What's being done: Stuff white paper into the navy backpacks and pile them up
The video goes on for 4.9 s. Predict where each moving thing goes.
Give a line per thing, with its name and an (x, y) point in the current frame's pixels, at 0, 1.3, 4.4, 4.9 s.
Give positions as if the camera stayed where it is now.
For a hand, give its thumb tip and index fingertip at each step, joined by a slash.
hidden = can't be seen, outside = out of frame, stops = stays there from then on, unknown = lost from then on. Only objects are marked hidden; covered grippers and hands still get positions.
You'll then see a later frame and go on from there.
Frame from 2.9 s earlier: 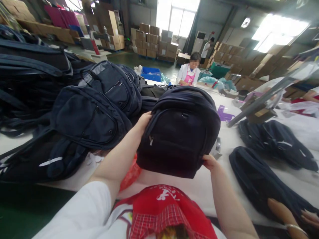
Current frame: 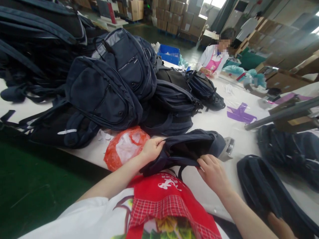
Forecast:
navy backpack: (183, 150) (175, 154) (168, 148) (164, 148)
left hand: (164, 142)/(164, 147) (129, 128)/(135, 130) unknown
right hand: (200, 166)/(198, 164) (175, 166)/(168, 166) (168, 161)/(170, 168) (157, 169)/(160, 174)

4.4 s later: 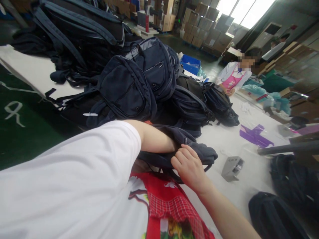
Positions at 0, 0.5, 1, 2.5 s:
navy backpack: (177, 147) (173, 146) (179, 148) (190, 137)
right hand: (175, 158)/(175, 166) (163, 164)/(165, 170) (203, 151)/(198, 154) (175, 143)/(176, 145)

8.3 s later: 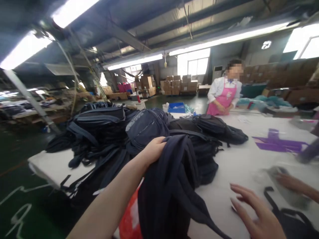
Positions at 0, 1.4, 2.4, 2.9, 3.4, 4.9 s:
navy backpack: (169, 186) (214, 196) (221, 206) (214, 206) (221, 210) (210, 221)
left hand: (176, 145)/(174, 146) (206, 193)/(209, 196) (205, 205)/(210, 199) (206, 189)/(206, 194) (208, 192)/(208, 200) (179, 206)/(177, 218)
right hand: (236, 203)/(234, 188) (234, 179)/(250, 164) (239, 177)/(244, 170) (221, 187)/(218, 177) (222, 207)/(218, 206) (247, 231)/(233, 213)

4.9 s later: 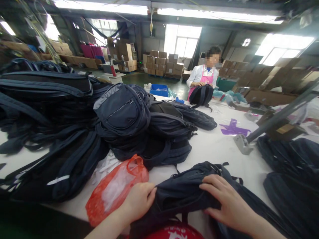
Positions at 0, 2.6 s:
left hand: (155, 186)/(152, 197) (166, 194)/(167, 179)
right hand: (210, 198)/(202, 187) (191, 197)/(182, 189)

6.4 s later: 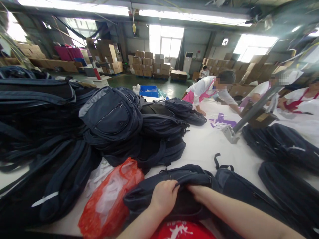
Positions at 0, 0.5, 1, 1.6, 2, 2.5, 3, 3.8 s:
navy backpack: (169, 193) (170, 193) (170, 193) (179, 186) (177, 189) (184, 190) (205, 188) (173, 185)
left hand: (177, 187)/(178, 188) (176, 186)/(178, 186) (176, 188)/(177, 185) (176, 191)/(176, 178) (177, 187)/(175, 186) (208, 169)/(198, 167) (216, 180)/(208, 181) unknown

